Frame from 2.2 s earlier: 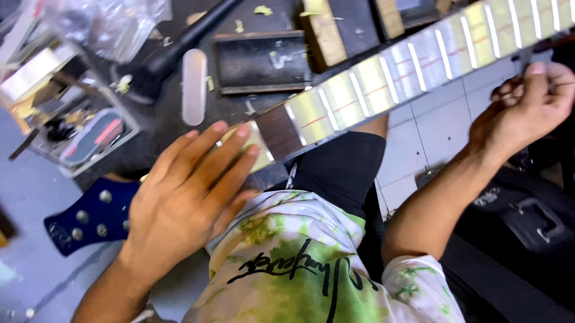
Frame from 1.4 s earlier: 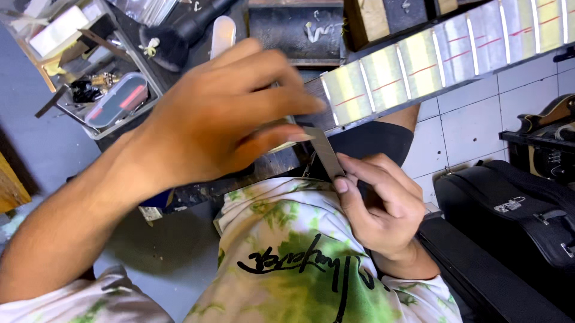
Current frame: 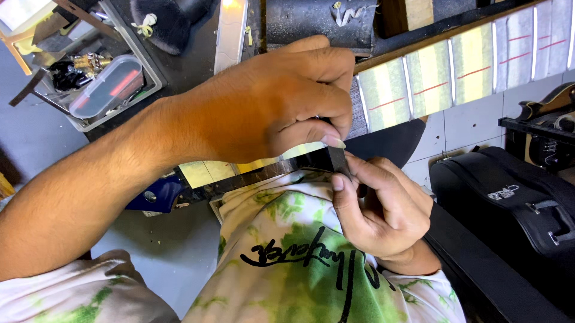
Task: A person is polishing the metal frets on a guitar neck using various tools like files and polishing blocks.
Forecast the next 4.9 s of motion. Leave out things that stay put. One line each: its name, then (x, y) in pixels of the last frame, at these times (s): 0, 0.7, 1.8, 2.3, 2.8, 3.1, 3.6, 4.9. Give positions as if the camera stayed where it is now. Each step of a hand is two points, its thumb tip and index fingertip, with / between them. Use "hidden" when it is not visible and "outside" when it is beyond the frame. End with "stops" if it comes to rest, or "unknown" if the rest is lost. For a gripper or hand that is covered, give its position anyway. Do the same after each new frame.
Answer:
grey snap-off cutter blade: (338, 160) (336, 158) (330, 145) (330, 142) (332, 149) (332, 150) (334, 152) (334, 161)
left hand: (346, 134)/(330, 141) (341, 135)/(328, 139) (311, 169)/(329, 142) (309, 163)/(326, 141) (314, 158)/(326, 142) (308, 158)/(324, 142) (308, 163)/(325, 154) (306, 172)/(327, 154)
right hand: (335, 172)/(346, 158) (338, 171)/(346, 160) (336, 180)/(336, 154) (341, 168)/(336, 156) (338, 172)/(336, 154) (332, 171)/(336, 154) (343, 189)/(343, 193) (343, 174)/(343, 191)

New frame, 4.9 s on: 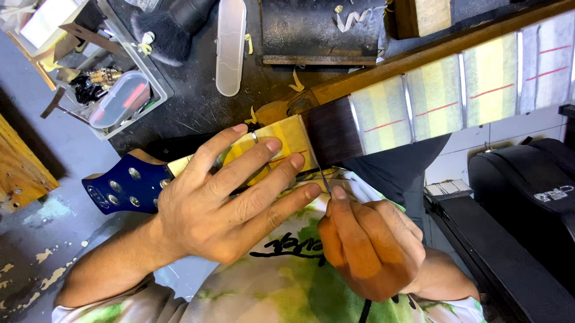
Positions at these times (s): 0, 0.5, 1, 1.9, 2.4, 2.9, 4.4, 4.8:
grey snap-off cutter blade: (326, 183) (335, 191) (334, 185) (344, 184) (341, 185) (343, 185) (336, 179) (329, 178)
left hand: (287, 202)/(312, 183) (287, 200)/(303, 181) (292, 202)/(310, 179) (286, 200)/(299, 173) (273, 204)/(298, 173) (276, 197)/(289, 169) (264, 197)/(287, 171) (269, 187)/(280, 169)
right hand: (333, 200)/(335, 214) (341, 211)/(341, 194) (343, 204)/(347, 180) (347, 202)/(362, 170) (347, 204)/(357, 173) (347, 206)/(361, 171) (344, 199)/(351, 171) (337, 200)/(340, 172)

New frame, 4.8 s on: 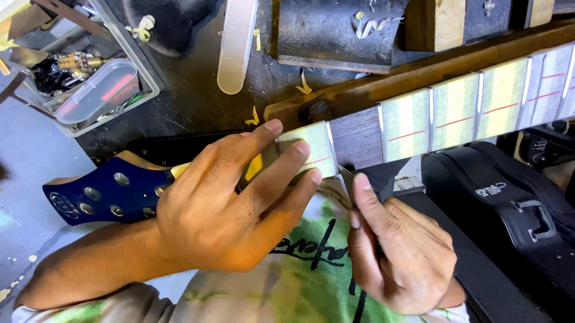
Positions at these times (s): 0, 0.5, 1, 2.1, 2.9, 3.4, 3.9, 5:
grey snap-off cutter blade: (349, 186) (348, 191) (367, 197) (350, 191) (351, 188) (353, 194) stops
left hand: (302, 199)/(309, 178) (295, 200)/(302, 177) (294, 196)/(301, 181) (295, 198)/(304, 178) (296, 200)/(307, 179) (293, 202)/(304, 181) (290, 203)/(301, 181) (294, 193)/(287, 166)
right hand: (355, 207)/(362, 180) (352, 222)/(355, 192) (365, 219)/(392, 190) (355, 216)/(369, 181) (352, 209)/(369, 174) (353, 213)/(371, 182) stops

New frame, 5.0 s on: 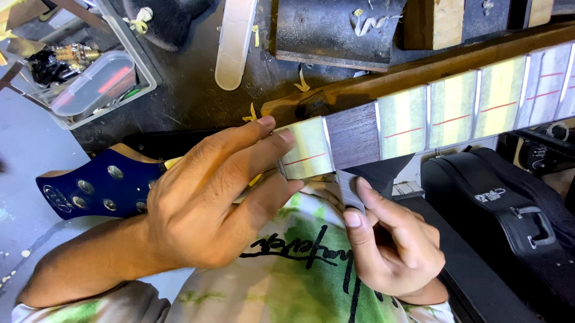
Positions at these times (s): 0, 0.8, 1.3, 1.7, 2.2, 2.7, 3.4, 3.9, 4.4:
grey snap-off cutter blade: (349, 191) (350, 185) (347, 183) (331, 175) (338, 201) (326, 188) (323, 170) (319, 171) (324, 168)
left hand: (291, 186)/(285, 159) (293, 184)/(283, 164) (288, 190)/(288, 160) (304, 211)/(332, 184) (351, 213)/(339, 184) (341, 199)/(340, 182) (328, 191)/(334, 173) (329, 192)/(336, 172) (332, 187)/(338, 168)
right hand: (350, 210)/(368, 183) (344, 203)/(369, 175) (339, 202)/(368, 175) (338, 203)/(331, 187) (316, 221)/(353, 180) (343, 210)/(329, 225) (344, 197)/(330, 223) (339, 200)/(316, 221) (342, 197)/(324, 220)

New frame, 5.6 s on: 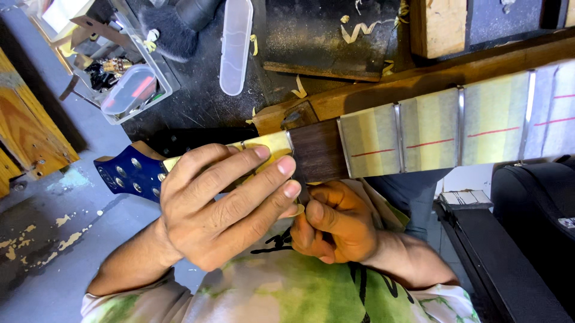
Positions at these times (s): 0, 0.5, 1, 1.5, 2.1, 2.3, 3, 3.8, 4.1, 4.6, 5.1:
left hand: (289, 204)/(292, 189) (288, 202)/(292, 187) (286, 204)/(291, 184) (285, 202)/(291, 183) (292, 201)/(292, 183) (287, 201)/(292, 183) (285, 202)/(291, 182) (284, 192)/(296, 182) (284, 193)/(294, 180) (286, 192)/(293, 180) (283, 198)/(295, 181)

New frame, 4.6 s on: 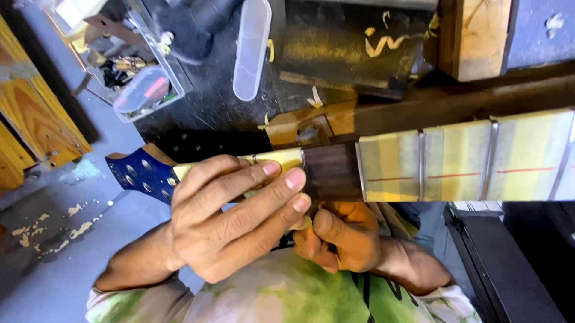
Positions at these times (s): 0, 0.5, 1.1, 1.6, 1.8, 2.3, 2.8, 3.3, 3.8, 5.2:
grey snap-off cutter blade: (312, 197) (312, 199) (369, 229) (355, 236) (350, 239) (390, 223) (349, 192) (335, 194) (333, 196) (327, 185)
left hand: (294, 212)/(303, 198) (291, 218)/(305, 200) (282, 234)/(283, 194) (272, 307)/(278, 246) (241, 284)/(255, 237) (223, 216)/(217, 163) (226, 227)/(222, 170) (226, 222)/(225, 169) (223, 218)/(228, 166) (254, 137)/(273, 130)
right hand: (323, 218)/(309, 248) (324, 220)/(313, 252) (365, 253)/(341, 236) (372, 256)/(369, 210) (383, 259)/(373, 210) (382, 239)/(399, 232) (343, 220)/(378, 199) (331, 219)/(355, 206) (331, 218)/(352, 206) (329, 214)/(345, 197)

